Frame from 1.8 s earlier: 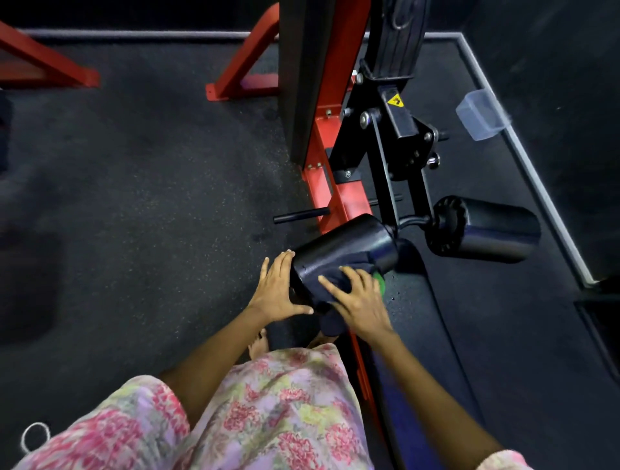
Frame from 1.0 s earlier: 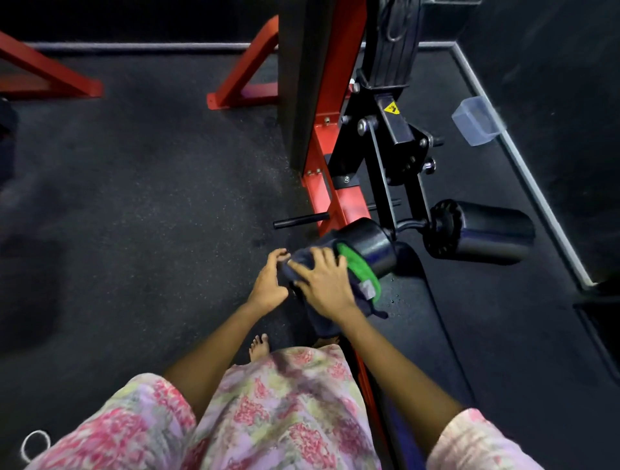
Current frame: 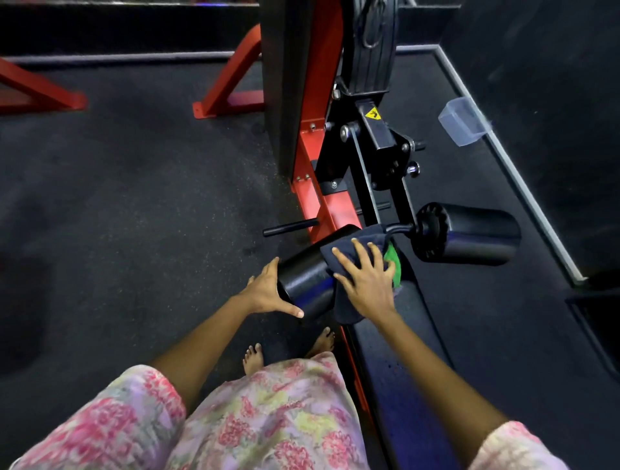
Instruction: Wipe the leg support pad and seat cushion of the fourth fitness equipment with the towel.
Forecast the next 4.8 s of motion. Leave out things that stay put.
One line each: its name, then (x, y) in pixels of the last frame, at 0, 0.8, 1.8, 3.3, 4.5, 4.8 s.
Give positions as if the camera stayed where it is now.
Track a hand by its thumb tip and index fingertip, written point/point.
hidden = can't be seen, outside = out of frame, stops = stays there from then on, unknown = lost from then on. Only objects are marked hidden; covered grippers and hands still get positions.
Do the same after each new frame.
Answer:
dark blue towel with green trim: (361, 271) (336, 287) (331, 288) (348, 279) (337, 275) (341, 271)
left hand: (303, 315)/(277, 257) (314, 323)/(281, 269) (268, 276)/(265, 246) (311, 316)/(275, 262) (267, 254)/(274, 252) (279, 239)/(288, 249)
right hand: (338, 271)/(338, 250) (303, 274)/(305, 258) (295, 279)/(294, 261) (319, 280)/(314, 263) (292, 273)/(292, 257) (304, 267)/(302, 254)

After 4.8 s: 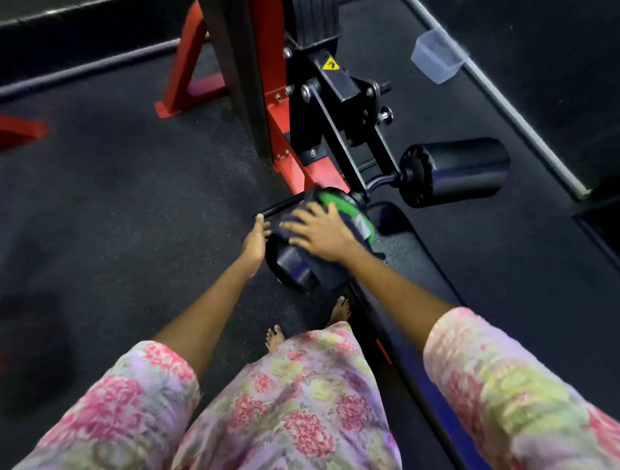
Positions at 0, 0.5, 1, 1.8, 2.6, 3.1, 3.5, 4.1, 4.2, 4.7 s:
dark blue towel with green trim: (329, 235) (343, 251) (396, 218) (461, 181) (484, 161) (493, 164) (490, 165) (484, 165) (469, 165) (492, 169)
black cylindrical leg roller pad: (310, 242) (315, 239) (335, 233) stops
black cylindrical leg roller pad: (455, 172) (455, 172) (455, 172) (455, 172) (445, 175) (446, 183) stops
left hand: (261, 218)/(274, 226) (308, 220)/(299, 223) (402, 187)/(400, 192) (448, 152)/(430, 164) (412, 140)/(421, 141) (435, 168)/(415, 150) (439, 185)/(414, 146) (442, 157)/(421, 144) (430, 143)/(418, 137) (455, 165)/(424, 151)
right hand: (291, 239)/(288, 227) (340, 234)/(347, 212) (418, 207)/(446, 187) (487, 160)/(493, 162) (453, 138)/(459, 132) (469, 140)/(474, 134) (463, 141)/(467, 133) (453, 137)/(457, 130) (439, 139)/(440, 131) (472, 136)/(474, 130)

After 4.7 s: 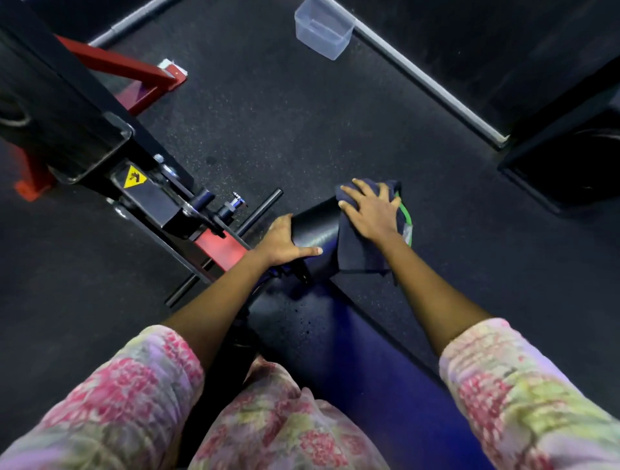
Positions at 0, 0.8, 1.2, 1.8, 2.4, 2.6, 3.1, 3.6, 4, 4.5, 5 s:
dark blue towel with green trim: (373, 231) (366, 228) (367, 235) (339, 272) (344, 267) (357, 246) (376, 239) (375, 238) (370, 240) (375, 244) (378, 233)
left hand: (326, 252)/(298, 224) (333, 275)/(305, 240) (320, 270)/(285, 213) (313, 284)/(280, 217) (280, 260)/(263, 214) (289, 261)/(267, 213) (312, 268)/(285, 222) (321, 284)/(281, 222) (322, 284)/(279, 222) (287, 269)/(280, 223) (316, 269)/(285, 226)
right hand: (340, 201)/(343, 185) (328, 208)/(332, 187) (342, 219)/(344, 200) (324, 278)/(311, 251) (328, 270)/(311, 246) (322, 232)/(315, 211) (371, 219)/(375, 197) (357, 213)/(360, 191) (341, 221)/(340, 197) (360, 260)/(345, 228) (362, 224)/(352, 200)

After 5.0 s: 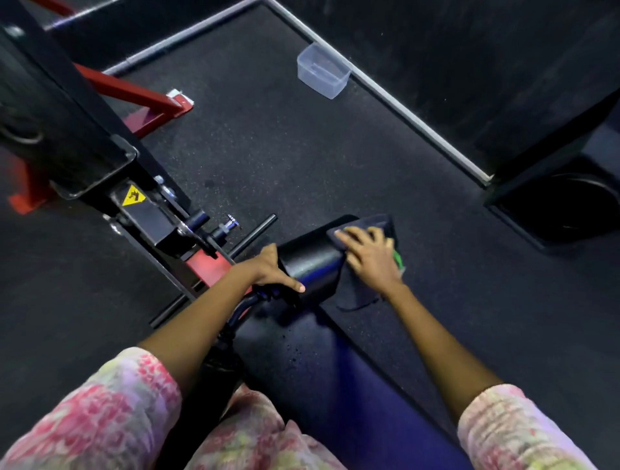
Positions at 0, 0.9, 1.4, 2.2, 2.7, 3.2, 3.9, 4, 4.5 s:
dark blue towel with green trim: (366, 260) (327, 280) (323, 277) (349, 267) (333, 274) (341, 265) (314, 281) (321, 281) (343, 254)
left hand: (304, 293)/(276, 249) (302, 306)/(272, 242) (262, 269)/(268, 242) (293, 288)/(277, 245) (302, 297)/(270, 239) (295, 300)/(278, 255) (267, 269)/(260, 228) (270, 268)/(273, 238) (270, 269)/(277, 249)
right hand: (351, 251)/(342, 228) (301, 281)/(289, 255) (286, 277)/(275, 252) (332, 252)/(331, 232) (304, 279)/(298, 253) (310, 246)/(312, 232) (284, 281)/(285, 257) (298, 295)/(292, 266) (309, 228)/(310, 218)

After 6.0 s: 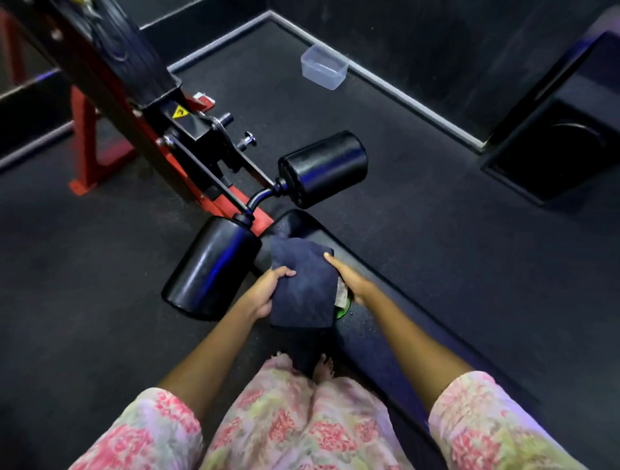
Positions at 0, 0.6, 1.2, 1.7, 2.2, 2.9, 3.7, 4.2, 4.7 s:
dark blue towel with green trim: (305, 283) (293, 276) (306, 277) (297, 275) (293, 266) (294, 241) (338, 311) (341, 275) (327, 253)
left hand: (294, 277)/(301, 271) (282, 274)/(276, 267) (270, 281)/(265, 271) (256, 269)/(255, 264) (256, 266)/(253, 263) (258, 266)/(249, 256) (272, 264)/(261, 253) (286, 257)/(273, 248) (300, 258)/(272, 248)
right hand: (319, 260)/(318, 273) (305, 274)/(305, 252) (284, 278)/(286, 259) (280, 277)/(272, 262) (279, 267)/(267, 260) (271, 234)/(270, 221) (318, 322)/(309, 315) (319, 271)/(315, 260) (303, 244)/(302, 232)

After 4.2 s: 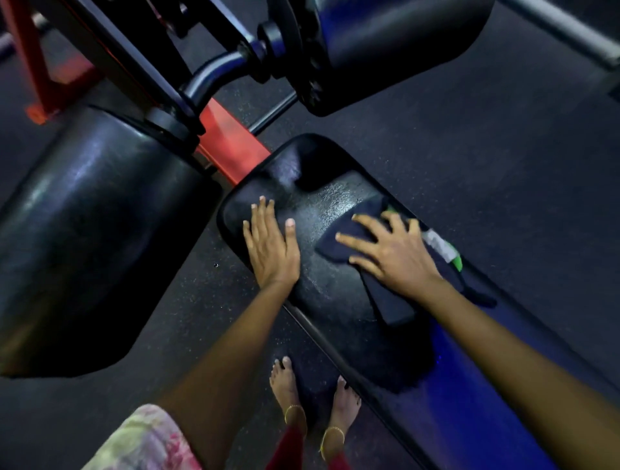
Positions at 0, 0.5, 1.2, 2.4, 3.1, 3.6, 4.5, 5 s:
dark blue towel with green trim: (392, 260) (366, 214) (331, 181) (409, 302) (409, 291) (407, 364) (417, 433) (462, 435)
left hand: (286, 219)/(266, 200) (313, 223)/(264, 201) (315, 218)/(265, 204) (302, 218)/(265, 200) (296, 217)/(268, 200) (288, 219)/(266, 201) (396, 291)/(378, 256) (386, 288)/(378, 254)
right hand: (350, 249)/(342, 227) (322, 196)/(320, 173) (288, 178)/(280, 166) (378, 279)/(375, 254) (378, 255)/(388, 233) (361, 336)/(362, 305) (380, 418)/(370, 383) (426, 407)/(426, 372)

